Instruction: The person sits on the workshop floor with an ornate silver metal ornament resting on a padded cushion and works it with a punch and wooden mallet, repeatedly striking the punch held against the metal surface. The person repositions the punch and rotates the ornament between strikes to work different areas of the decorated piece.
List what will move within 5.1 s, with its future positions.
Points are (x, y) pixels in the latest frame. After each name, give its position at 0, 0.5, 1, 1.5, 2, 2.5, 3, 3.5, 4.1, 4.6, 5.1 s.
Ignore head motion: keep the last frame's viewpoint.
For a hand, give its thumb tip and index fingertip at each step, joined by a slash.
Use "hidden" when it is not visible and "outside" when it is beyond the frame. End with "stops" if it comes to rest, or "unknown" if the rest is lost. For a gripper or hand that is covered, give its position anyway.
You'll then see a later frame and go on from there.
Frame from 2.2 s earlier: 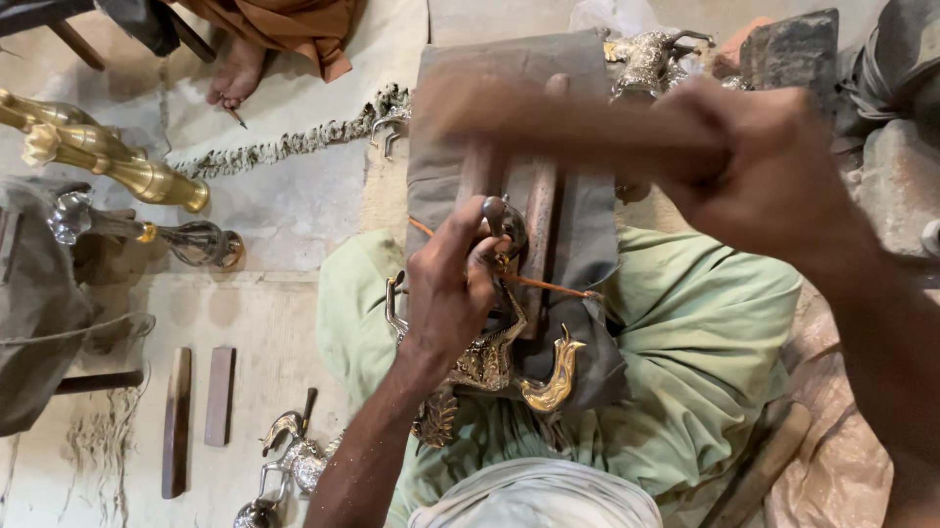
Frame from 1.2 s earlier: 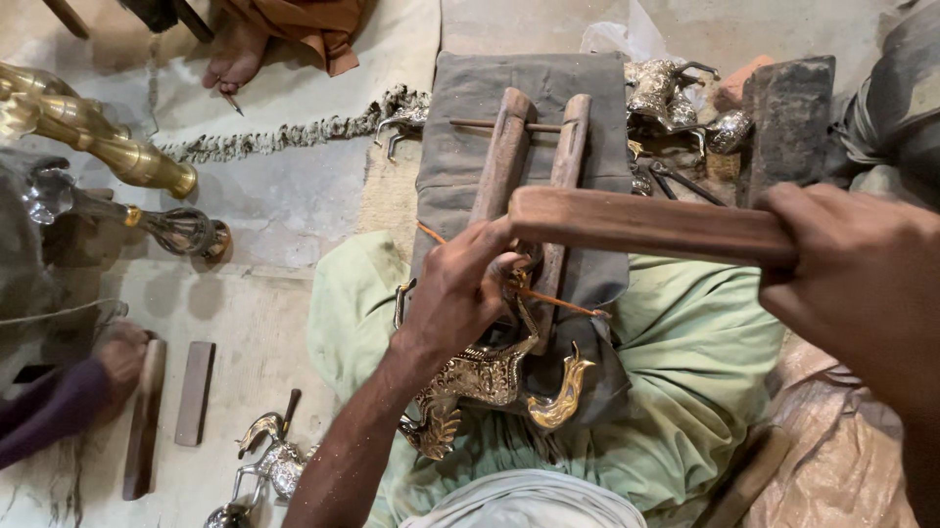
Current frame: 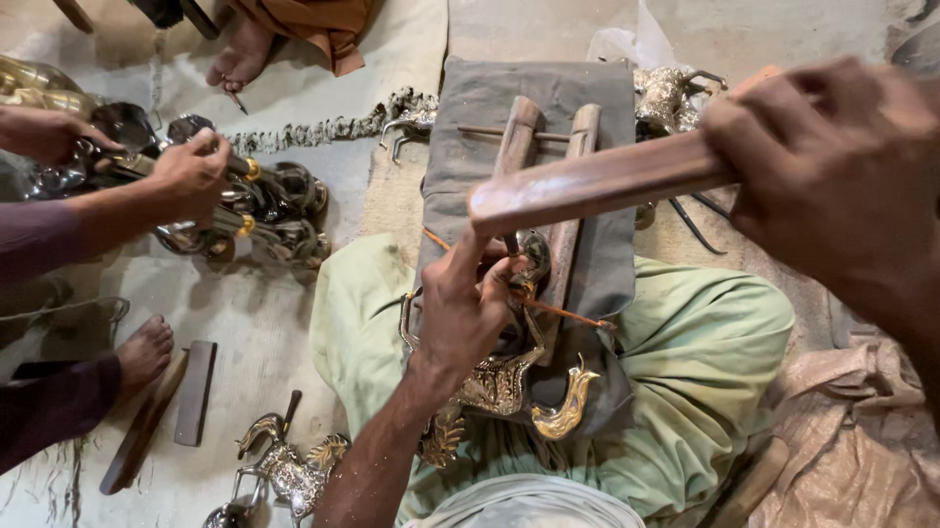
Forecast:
flat wooden mallet stick: (661, 167) (696, 174) (713, 175) (707, 186) (704, 205) (722, 193) (625, 120) (629, 116) (630, 143) (636, 145) (631, 201)
dark steel punch: (511, 243) (521, 249) (525, 243) (523, 245) (525, 249) (489, 229) (484, 221) (474, 228) (480, 221) (473, 224) (452, 215)
left hand: (499, 260)/(505, 214) (507, 262)/(513, 212) (508, 262)/(519, 203) (497, 262)/(518, 208) (492, 265)/(530, 216) (478, 256)/(482, 207) (480, 253)/(481, 201) (457, 259)/(470, 206) (478, 250)/(474, 199) (466, 251)/(472, 201) (448, 243)/(451, 223)
right hand: (743, 173)/(748, 116) (764, 177)/(774, 113) (766, 186)/(782, 137) (792, 191)/(781, 139) (789, 215)/(766, 170) (754, 208)/(786, 164) (733, 141)/(718, 111) (724, 163)/(727, 124) (731, 169)/(743, 142) (728, 178)/(715, 136) (729, 240)/(720, 168)

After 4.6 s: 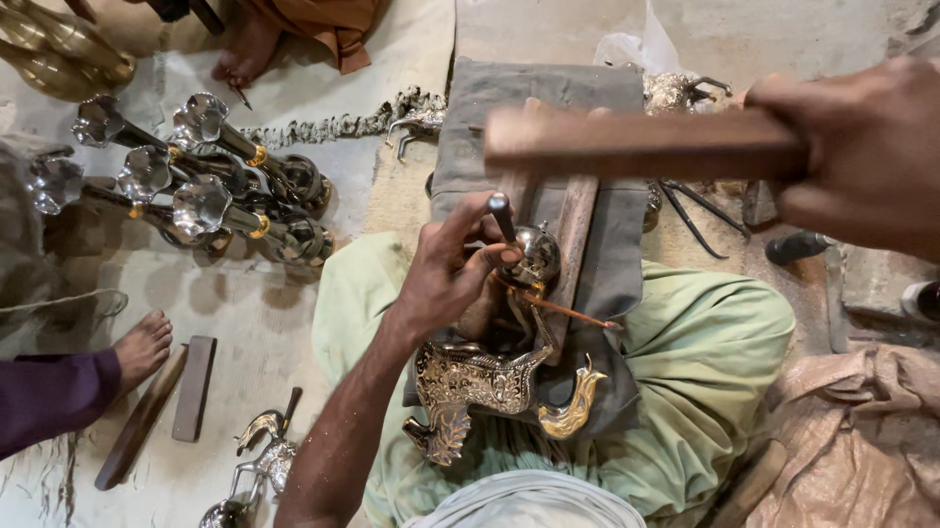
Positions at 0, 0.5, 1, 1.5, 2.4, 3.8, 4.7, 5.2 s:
flat wooden mallet stick: (668, 147) (663, 202) (621, 47) (634, 40) (624, 95) (581, 119) (575, 106) (517, 96)
dark steel punch: (505, 221) (484, 212) (462, 203) (480, 202) (476, 204) (463, 203) (427, 184) (432, 189)
left hand: (496, 248)/(506, 199) (477, 241)/(482, 220) (482, 236)/(461, 186) (498, 240)/(482, 185) (493, 238)/(478, 185) (448, 231)/(460, 183) (439, 219)/(431, 176) (447, 226)/(440, 185)
right hand: (762, 180)/(749, 139) (762, 241)/(757, 170) (675, 149)/(669, 97) (730, 137)/(711, 105) (739, 130)/(725, 89) (668, 152)/(634, 95) (645, 156)/(623, 74) (592, 90)/(548, 42)

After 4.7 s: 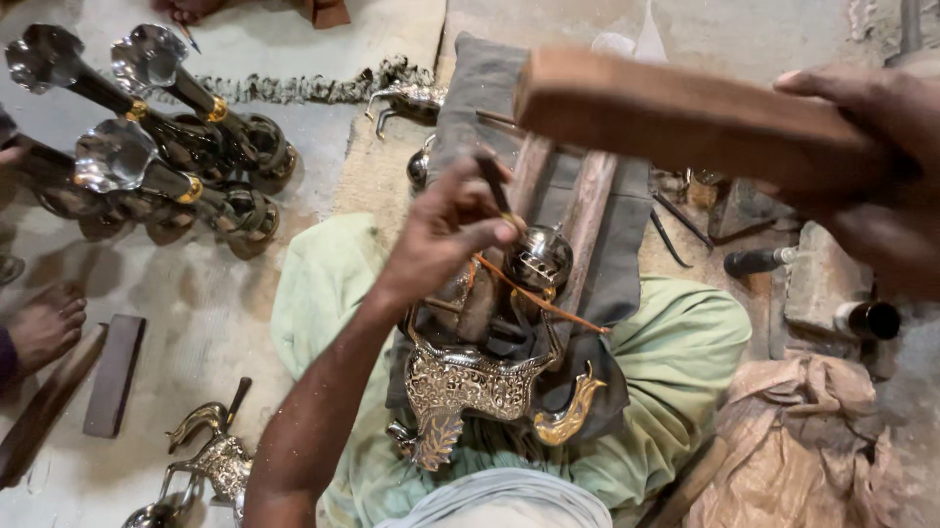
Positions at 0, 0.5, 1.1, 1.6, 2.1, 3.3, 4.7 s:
flat wooden mallet stick: (705, 123) (629, 100) (718, 47) (731, 58) (643, 121) (652, 375) (671, 373)
dark steel punch: (495, 188) (496, 192) (501, 193) (500, 196) (495, 206) (645, 323) (623, 330)
left hand: (506, 230)/(501, 178) (509, 236)/(504, 188) (514, 238)/(508, 170) (512, 240)/(509, 183) (502, 245)/(506, 203) (611, 327)/(659, 310) (567, 336)/(627, 318)
right hand: (782, 192)/(784, 98) (725, 107)/(688, 44) (744, 123)/(740, 68) (766, 123)/(753, 72) (780, 150)/(749, 93) (630, 424)/(657, 396) (650, 423)/(684, 401)

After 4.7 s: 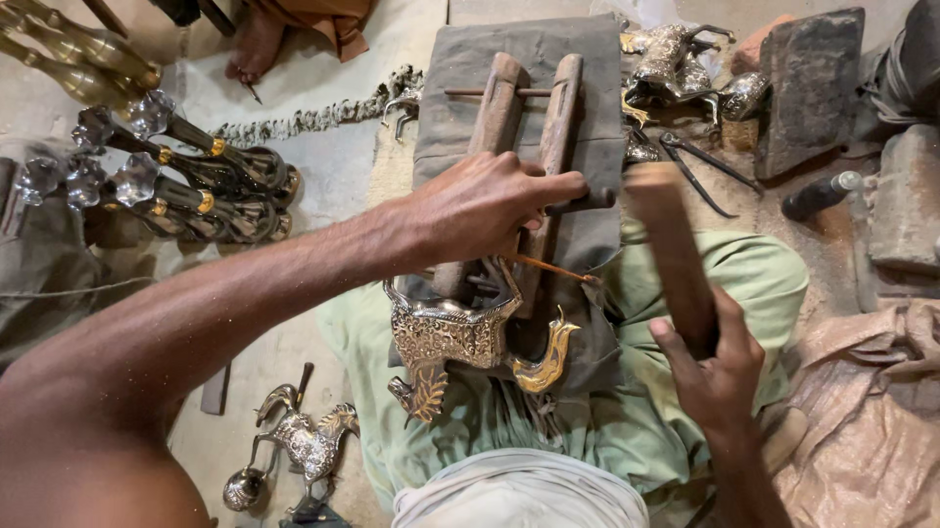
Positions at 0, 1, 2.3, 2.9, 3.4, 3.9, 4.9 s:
flat wooden mallet stick: (677, 264) (673, 276) (759, 264) (746, 219) (739, 231) (725, 247) (797, 236)
left hand: (522, 221)/(581, 186) (530, 217)/(591, 198) (530, 208)/(582, 182) (521, 204)/(568, 174) (529, 214)/(562, 180) (523, 209)/(568, 180) (521, 192)/(567, 174)
right hand: (657, 325)/(697, 294) (642, 342)/(678, 315) (660, 304)/(677, 304) (692, 284)/(749, 254) (682, 297)/(733, 251) (681, 296)/(737, 262) (703, 285)/(780, 243)

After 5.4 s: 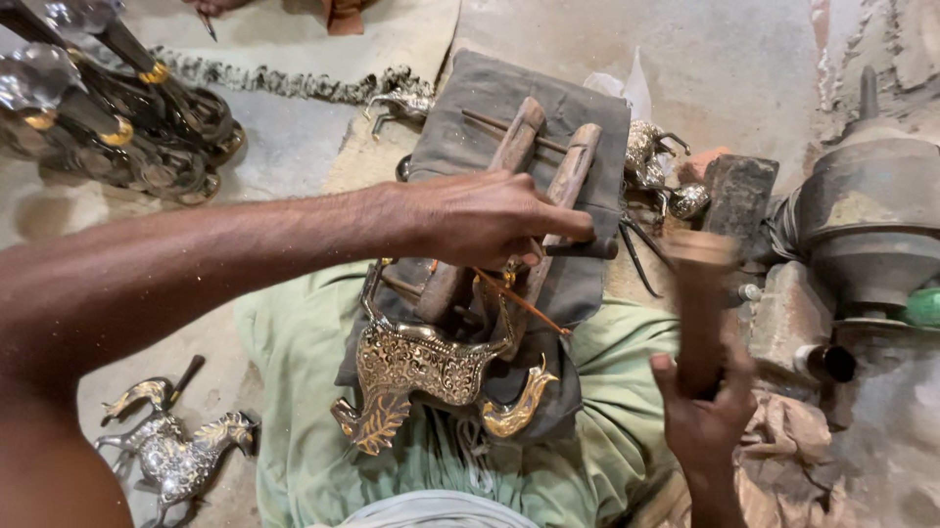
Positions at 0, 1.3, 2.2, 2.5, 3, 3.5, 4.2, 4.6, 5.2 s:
flat wooden mallet stick: (702, 317) (671, 327) (743, 346) (681, 309) (683, 291) (730, 297) (654, 262) stops
dark steel punch: (582, 249) (568, 265) (568, 267) (555, 254) (537, 232) (524, 236) stops
left hand: (539, 263)/(581, 234) (527, 274)/(567, 249) (531, 268)/(574, 248) (524, 268)/(569, 243) (507, 253)/(545, 222) (493, 250)/(527, 226) (487, 259)/(525, 233) (485, 251)/(531, 234) (492, 255)/(547, 226)
right hand: (657, 355)/(710, 332) (651, 372)/(702, 345) (648, 364)/(665, 363) (644, 359)/(691, 333) (654, 336)/(708, 305) (680, 292)/(717, 274) (685, 288)/(679, 266) (693, 292)/(692, 259) (683, 292)/(687, 258)

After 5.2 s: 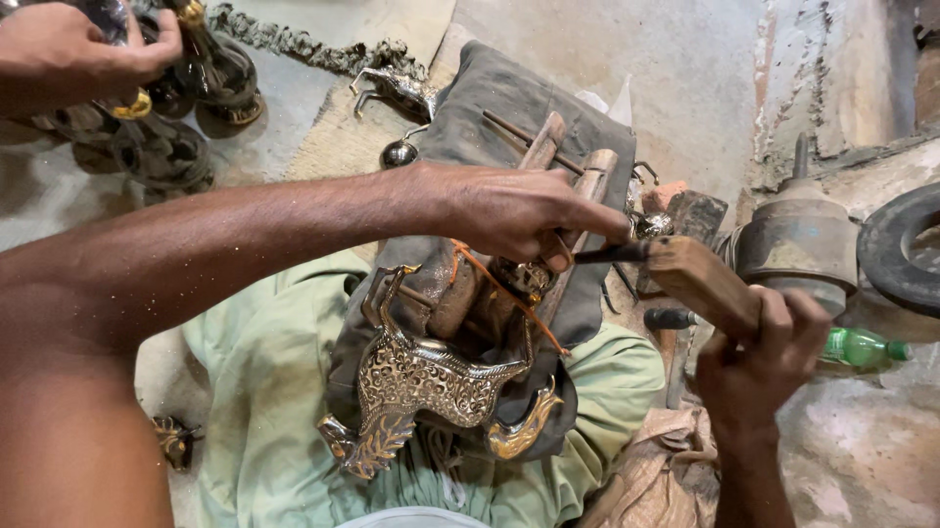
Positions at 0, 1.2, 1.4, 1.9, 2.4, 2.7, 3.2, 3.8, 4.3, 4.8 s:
flat wooden mallet stick: (709, 290) (828, 223) (834, 222) (710, 245) (774, 242) (819, 240) (717, 228) (809, 184) (805, 120) (732, 133)
dark steel punch: (609, 254) (581, 220) (578, 222) (573, 228) (574, 228) (575, 227) (557, 209) (536, 195) (525, 193) (506, 187)
left hand: (570, 268)/(643, 244) (544, 257)/(592, 209) (544, 260)/(595, 212) (536, 257)/(592, 215) (539, 253)/(596, 221) (536, 259)/(597, 216) (524, 248)/(582, 187) (512, 235)/(548, 187) (507, 228)/(549, 190) (495, 219)/(536, 185)
right hand: (736, 324)/(759, 293) (743, 256)/(801, 238) (755, 267)/(834, 232) (768, 267)/(768, 232) (752, 277)/(775, 267) (750, 284)/(789, 265) (746, 262)/(764, 245) (737, 230)/(768, 217) (721, 198)/(794, 156) (711, 228)/(732, 196)

